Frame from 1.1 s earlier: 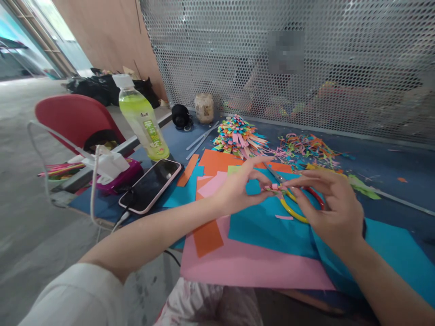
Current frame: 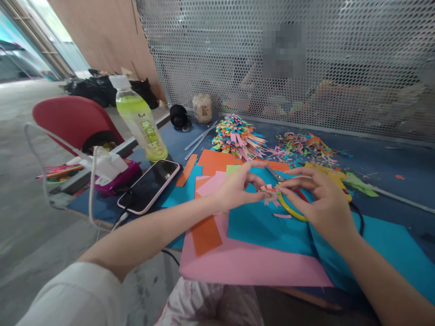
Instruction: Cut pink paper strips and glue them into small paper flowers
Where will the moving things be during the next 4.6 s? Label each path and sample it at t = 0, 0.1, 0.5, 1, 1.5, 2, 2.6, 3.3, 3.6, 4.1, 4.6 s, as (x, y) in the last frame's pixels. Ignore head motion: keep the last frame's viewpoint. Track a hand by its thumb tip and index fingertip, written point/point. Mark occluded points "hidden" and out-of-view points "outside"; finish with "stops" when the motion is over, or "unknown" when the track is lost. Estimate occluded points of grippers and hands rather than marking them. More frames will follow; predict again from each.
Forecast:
small pink paper flower: (271, 194) (271, 194) (272, 194) (272, 195) (271, 195) (272, 196) (272, 190) (269, 184) (262, 180) (268, 194) (268, 192)
left hand: (269, 198)/(268, 167) (269, 198)/(268, 167) (269, 197)/(268, 167) (270, 198)/(268, 168) (268, 197)/(268, 168) (269, 197)/(268, 169) (270, 192)/(267, 164) (268, 181)/(260, 159) (265, 176)/(254, 158) (270, 191)/(263, 166) (269, 191)/(264, 165)
right hand: (281, 189)/(288, 175) (281, 189)/(288, 175) (284, 185)/(287, 175) (280, 189)/(286, 176) (283, 186)/(286, 175) (281, 188)/(286, 176) (286, 182)/(283, 178) (276, 206)/(279, 211) (294, 189)/(288, 191) (270, 196)/(268, 196) (280, 190)/(277, 193)

